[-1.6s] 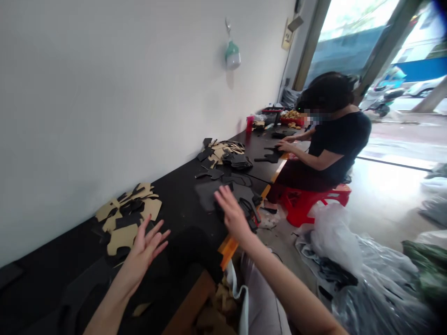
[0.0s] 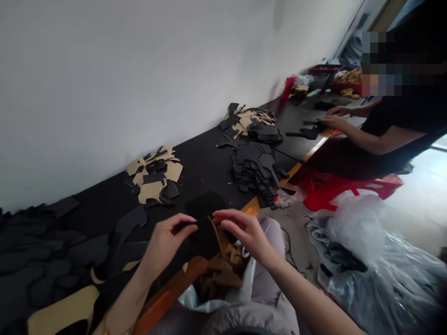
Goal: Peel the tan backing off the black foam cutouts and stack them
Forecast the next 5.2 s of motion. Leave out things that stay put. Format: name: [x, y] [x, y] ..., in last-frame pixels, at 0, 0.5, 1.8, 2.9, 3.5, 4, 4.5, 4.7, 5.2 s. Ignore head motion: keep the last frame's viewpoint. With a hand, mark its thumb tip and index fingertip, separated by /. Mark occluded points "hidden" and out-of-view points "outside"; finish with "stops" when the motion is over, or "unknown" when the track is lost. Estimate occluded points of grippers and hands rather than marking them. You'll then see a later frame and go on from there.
black foam cutout: [203, 240] [215, 248] hidden [184, 223] [185, 221] [186, 217] [174, 212] [180, 211] [194, 212]
left hand: [194, 224]/[190, 222] [207, 230]/[206, 231] unknown
right hand: [222, 221]/[215, 215] [221, 225]/[221, 229] [250, 243]/[248, 248] [236, 234]/[233, 232] [231, 235]/[235, 232] [241, 232]/[246, 236] [234, 269]/[225, 264] [246, 246]/[237, 241] [245, 251]/[233, 248]

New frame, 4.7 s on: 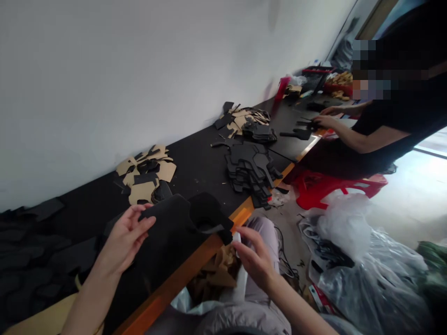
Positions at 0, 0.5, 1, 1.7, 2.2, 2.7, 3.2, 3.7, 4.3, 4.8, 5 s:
black foam cutout: [171, 214] [187, 215] [191, 199] [194, 207] [195, 207] [196, 207] [197, 206] [196, 207] [192, 211] stops
left hand: [158, 220]/[147, 211] [176, 214]/[170, 208] [181, 206]/[173, 195] [186, 214]/[178, 204] [187, 214]/[180, 205] [188, 213]/[181, 204] [188, 213]/[181, 204] [189, 213]/[181, 204] [184, 205]/[181, 206] [178, 208]/[179, 207] [179, 208]/[181, 208]
right hand: [239, 249]/[230, 244] [238, 255]/[226, 252] [233, 227]/[224, 221] [226, 231]/[219, 228] [227, 229]/[220, 225] [227, 229]/[218, 226] [227, 228]/[219, 228] [226, 226]/[216, 219] [194, 228]/[190, 208] [194, 227]/[190, 209] unknown

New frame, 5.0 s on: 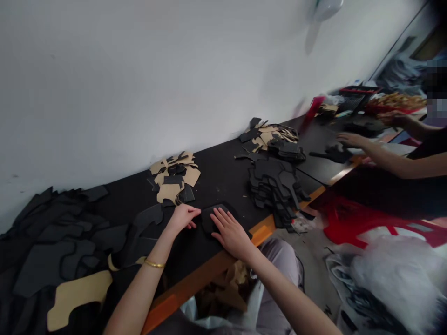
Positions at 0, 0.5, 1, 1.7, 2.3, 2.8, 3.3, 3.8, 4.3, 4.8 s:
black foam cutout: [212, 218] [212, 219] [214, 218] [219, 218] [269, 168] [273, 169] stops
black foam cutout: [169, 192] [169, 192] [169, 192] [169, 192] [171, 187] [170, 191] [175, 187] [169, 192] [218, 247] [228, 262]
left hand: [201, 212]/[202, 212] [199, 208]/[198, 211] [178, 208]/[179, 197] [151, 221]/[158, 217] [178, 191]/[172, 188] [123, 209]/[118, 201] [177, 192]/[169, 185] [166, 187]/[161, 183] [219, 224]/[215, 220] [236, 246]/[238, 243]

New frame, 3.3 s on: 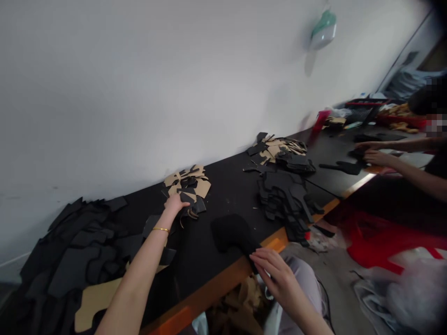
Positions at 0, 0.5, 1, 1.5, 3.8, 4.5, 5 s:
black foam cutout: [187, 198] [182, 203] [231, 256] [242, 270] [231, 280] [230, 288] [189, 256]
tan backing paper: hidden hidden hidden hidden [249, 264] [251, 289] [254, 289]
left hand: [189, 203]/[182, 196] [179, 198]/[174, 194] [232, 232]/[227, 228] [248, 254]/[250, 251] [212, 264]/[208, 271] [210, 271]/[205, 279] [172, 241]/[164, 245]
right hand: [259, 265]/[249, 258] [255, 268]/[246, 260] [262, 247]/[254, 241] [250, 254]/[248, 260] [248, 270]/[240, 270] [244, 276]/[250, 283] [256, 292]/[257, 304]

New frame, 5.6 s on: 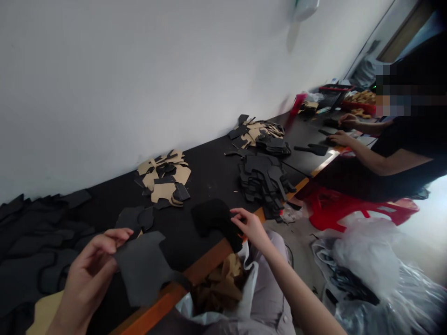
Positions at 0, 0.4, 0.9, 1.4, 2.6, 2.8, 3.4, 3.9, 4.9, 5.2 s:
black foam cutout: [145, 265] [168, 256] [208, 213] [210, 206] [208, 215] stops
left hand: [119, 251]/[112, 255] [155, 242]/[147, 241] [195, 207]/[192, 205] [197, 203]/[194, 197] [199, 213]/[195, 206] stops
right hand: [233, 218]/[230, 212] [232, 232]/[227, 224] [245, 249]/[243, 240] [238, 245]/[237, 244] [236, 244]/[232, 240] [236, 243]/[231, 240] [238, 240]/[230, 238] [237, 239]/[229, 238] [239, 240]/[233, 240] [224, 232]/[217, 220]

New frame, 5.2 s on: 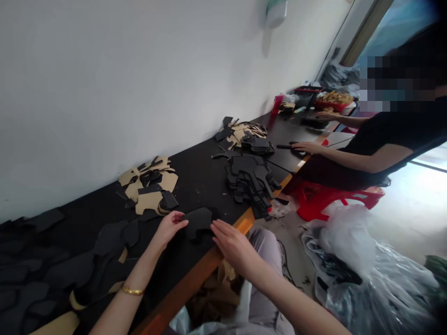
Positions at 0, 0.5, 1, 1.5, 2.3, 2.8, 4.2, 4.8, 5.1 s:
black foam cutout: [199, 221] [194, 221] [193, 224] [192, 224] [195, 223] [202, 217] [243, 166] stops
tan-backed foam cutout: [149, 202] [149, 202] [149, 202] [149, 202] [149, 202] [149, 202] [145, 202] [147, 199] [124, 203]
left hand: [190, 221]/[185, 216] [190, 221]/[185, 216] [185, 218]/[185, 218] [176, 224]/[183, 217] [188, 220]/[183, 216] [187, 216]/[183, 210] [144, 208]/[140, 200] [156, 204]/[156, 210] [116, 201]/[116, 203]
right hand: [214, 238]/[207, 227] [198, 240]/[195, 218] unknown

